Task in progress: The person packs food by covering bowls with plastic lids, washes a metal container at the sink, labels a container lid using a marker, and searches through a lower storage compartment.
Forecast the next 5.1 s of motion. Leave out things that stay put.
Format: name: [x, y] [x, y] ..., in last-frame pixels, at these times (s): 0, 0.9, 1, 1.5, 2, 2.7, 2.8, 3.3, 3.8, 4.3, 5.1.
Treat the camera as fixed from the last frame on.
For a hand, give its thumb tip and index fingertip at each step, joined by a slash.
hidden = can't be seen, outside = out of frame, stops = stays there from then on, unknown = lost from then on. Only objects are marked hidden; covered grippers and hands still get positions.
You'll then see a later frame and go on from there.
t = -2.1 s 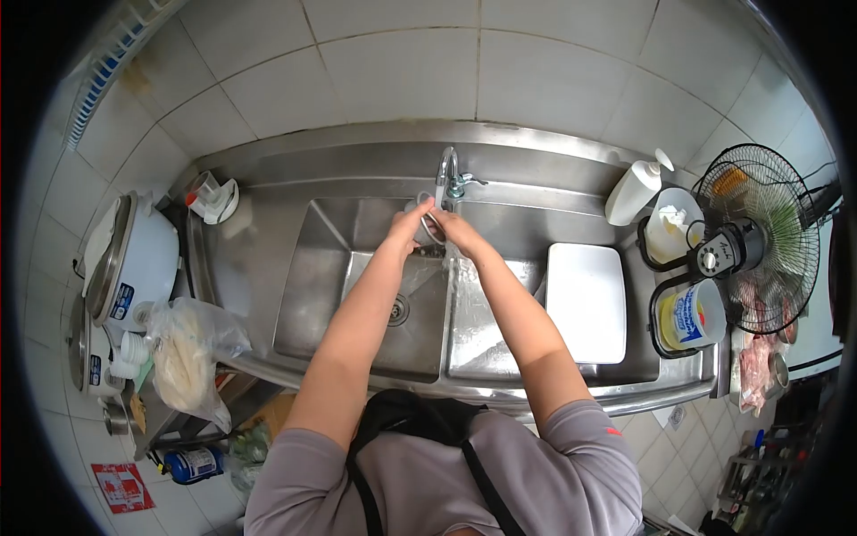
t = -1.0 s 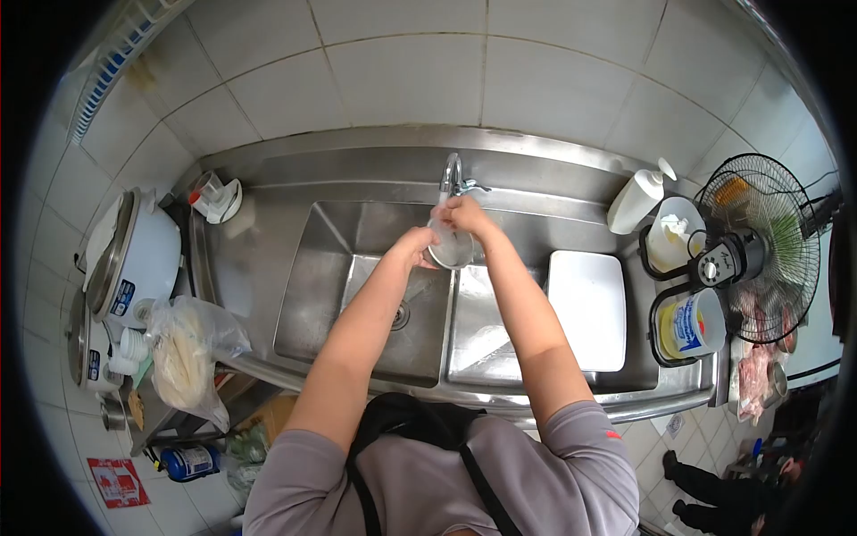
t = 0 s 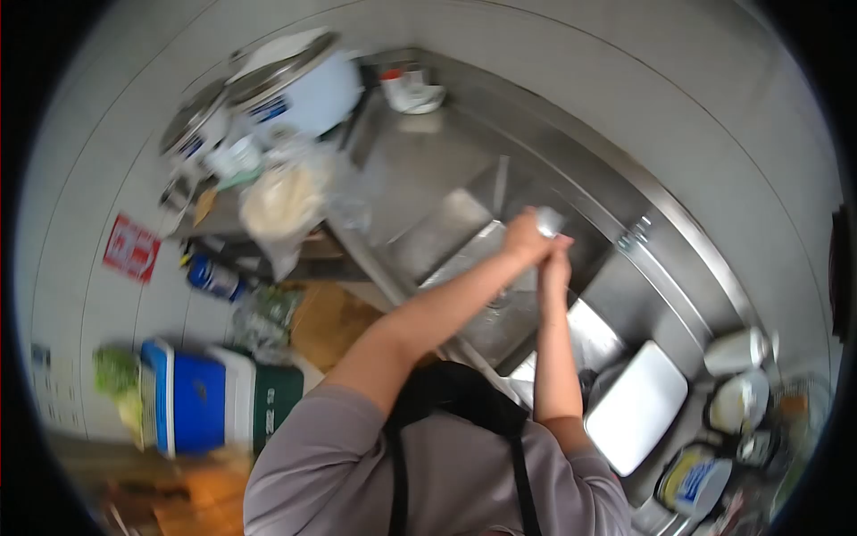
small round metal cup: [546, 222] [217, 304] [211, 326] [152, 279] [145, 206] [173, 197] [174, 197] [171, 196] [171, 196] [171, 196] hidden
yellow-tan cloth: [205, 205] [205, 205] [205, 205] [205, 205] [205, 205] [205, 205] [205, 205] [205, 205] [185, 193] [197, 191] [161, 215]
left hand: [566, 240]/[533, 213] [215, 316]/[206, 311] [209, 333]/[202, 331] [146, 284]/[151, 283] [138, 204]/[141, 209] [163, 195]/[161, 196] [162, 196]/[161, 197] [168, 198]/[170, 197] [197, 188]/[191, 181] [217, 218]/[220, 202] [218, 206]/[223, 196]
right hand: [568, 240]/[544, 238] [217, 305]/[219, 295] [210, 308]/[210, 295] [166, 205]/[171, 192] [156, 183]/[154, 182] [157, 178]/[156, 179] [154, 177]/[153, 178] [159, 181]/[159, 180] [164, 191]/[164, 189] [201, 194]/[204, 192] [257, 308]/[273, 305]

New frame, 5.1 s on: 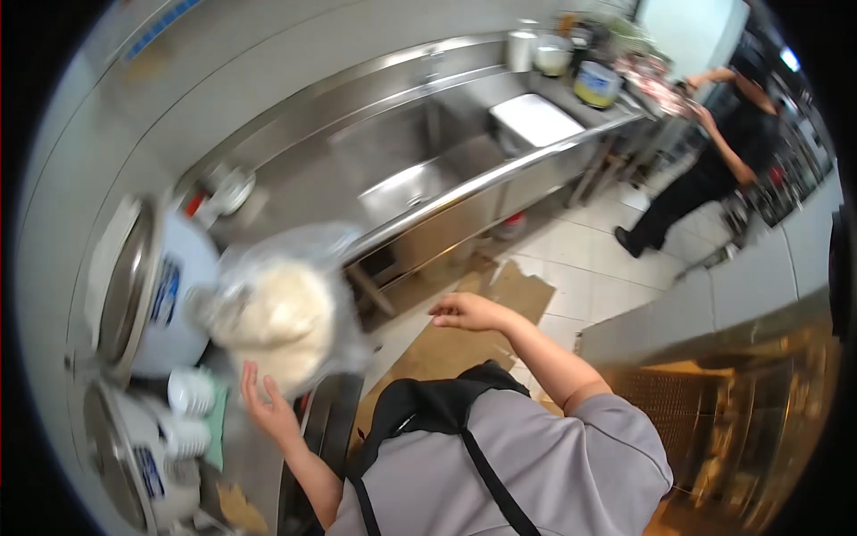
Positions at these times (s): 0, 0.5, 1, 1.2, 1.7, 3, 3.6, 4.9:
left hand: [266, 379]/[254, 366] [584, 164]/[587, 156] [668, 130]/[671, 131] [696, 148]/[699, 149] [734, 161]/[737, 162] [751, 213]/[743, 216] [765, 230]/[759, 233] [799, 258]/[798, 264]
right hand: [437, 328]/[433, 315] [605, 300]/[609, 297] [647, 246]/[649, 252] [666, 229]/[668, 235] [697, 192]/[697, 199] [746, 230]/[745, 232] [782, 223]/[782, 229] [798, 264]/[799, 267]

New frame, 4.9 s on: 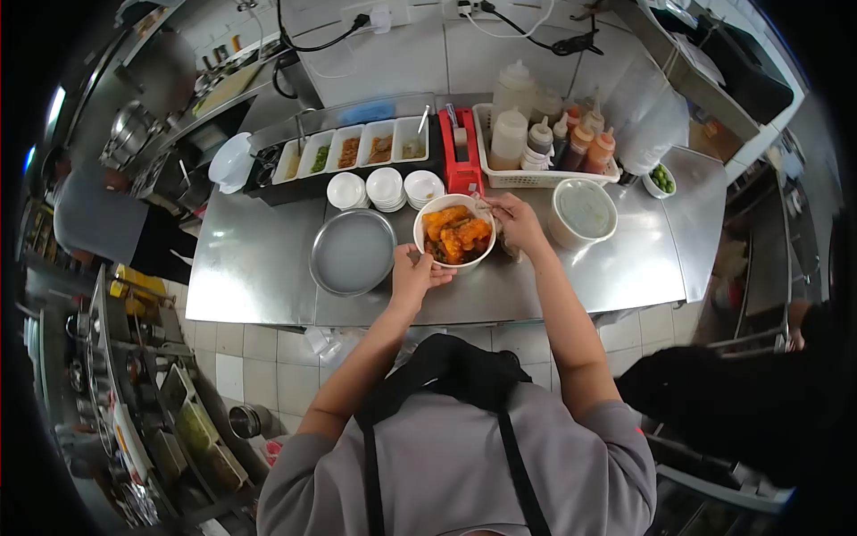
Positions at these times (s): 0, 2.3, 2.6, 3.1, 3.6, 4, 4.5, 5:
clear plastic lid: hidden hidden [461, 174] [453, 213] [457, 222] stops

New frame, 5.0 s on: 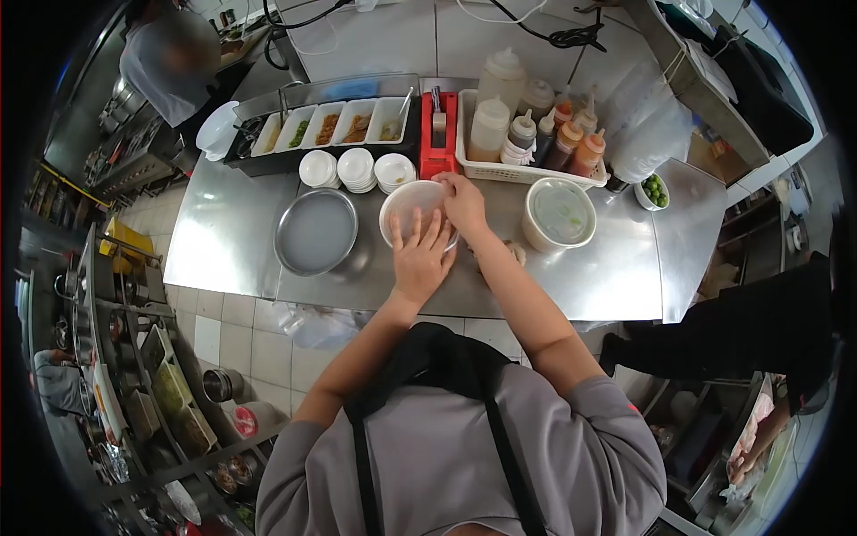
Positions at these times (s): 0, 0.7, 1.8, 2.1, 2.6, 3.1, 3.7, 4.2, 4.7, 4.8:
white paper bowl of orange food: [419, 221] [419, 221] [419, 221] [419, 221] [419, 221] [419, 221] [419, 221] [419, 221] [465, 235] [464, 237]
clear plastic lid: [419, 216] [423, 217] [464, 230] stops
crumpled brown rag: [516, 255] [516, 255] [516, 255] [516, 255] [516, 255] [516, 255] [516, 255] [559, 275] [546, 273] [546, 273]
strip of clear tape: hidden hidden hidden [429, 257] [460, 236] [497, 256] [463, 235] stops
left hand: [453, 247]/[449, 223] [421, 222]/[388, 191] [423, 151]/[422, 169] [443, 164]/[426, 173] [433, 159]/[420, 157] [449, 176]/[425, 148] [423, 203]/[402, 180] [416, 223]/[407, 202] [416, 205]/[427, 215] [413, 208]/[430, 217]
right hand: [447, 181]/[440, 178] [437, 184]/[449, 155] [427, 253]/[435, 256] [424, 335]/[431, 339] [491, 305]/[499, 311] [543, 297]/[550, 300] [501, 269]/[512, 280] [495, 257]/[516, 252] [496, 237]/[500, 238] [500, 237]/[505, 237]

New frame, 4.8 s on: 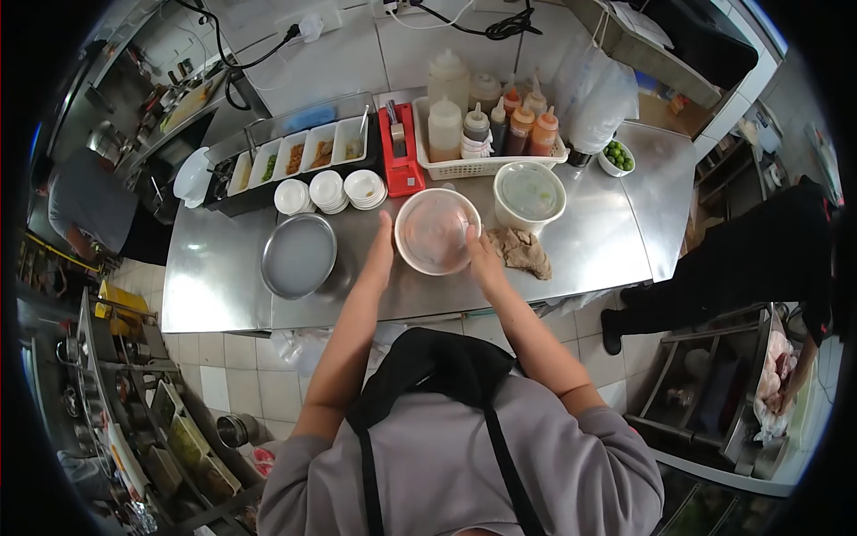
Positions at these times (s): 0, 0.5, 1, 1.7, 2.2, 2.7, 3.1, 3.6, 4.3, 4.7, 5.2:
white paper bowl of orange food: [438, 234] [438, 241] [425, 244] [427, 241] [427, 241] [427, 241] [427, 241] [427, 241] [436, 239] [442, 252] [433, 255]
clear plastic lid: [438, 232] [446, 233] [425, 241] [427, 238] [427, 238] [427, 238] [427, 238] [427, 238] [436, 236] [448, 248] [433, 252]
strip of clear tape: hidden hidden hidden hidden hidden [406, 282] [425, 225] [431, 244] [436, 237] hidden hidden
left hand: [384, 215]/[403, 222] [392, 237]/[405, 245] [406, 244]/[403, 282] [388, 251]/[383, 282] [363, 186]/[374, 204] [407, 174]/[396, 181] [393, 151]/[381, 146] [397, 227]/[374, 212] [382, 220]/[404, 225] [398, 248]/[399, 244] [405, 242]/[375, 236]
right hand: [471, 227]/[478, 228] [472, 216]/[469, 223] [432, 227]/[465, 205] [399, 146]/[413, 151] [388, 210]/[395, 216] [409, 311]/[420, 322] [461, 281]/[474, 294] [463, 259]/[478, 263] [473, 239]/[459, 242] [487, 237]/[466, 242] [464, 234]/[466, 248]

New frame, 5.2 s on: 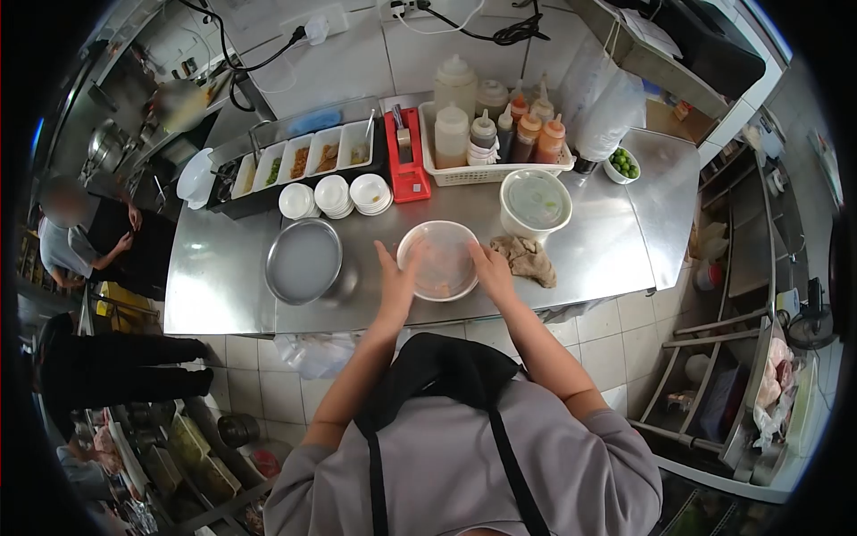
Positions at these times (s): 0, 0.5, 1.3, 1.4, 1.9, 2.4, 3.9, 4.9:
marker pen: [398, 117] [398, 117] [368, 133] [387, 195] [529, 212] [454, 220] [455, 230] [466, 220]
black marker cap: hidden hidden [358, 175] [367, 231] [428, 307] [419, 311] hidden [425, 309]
left hand: [411, 250]/[381, 242] [463, 286]/[440, 243] [385, 246]/[346, 215] [399, 248]/[368, 222] [454, 306]/[430, 311] [432, 309]/[414, 305] unknown
right hand: [470, 243]/[471, 256] [407, 165]/[423, 154] [360, 117]/[362, 108] [377, 175]/[378, 166] [522, 216]/[505, 202] [441, 229]/[441, 230] [438, 241]/[443, 243] [450, 227]/[450, 231]

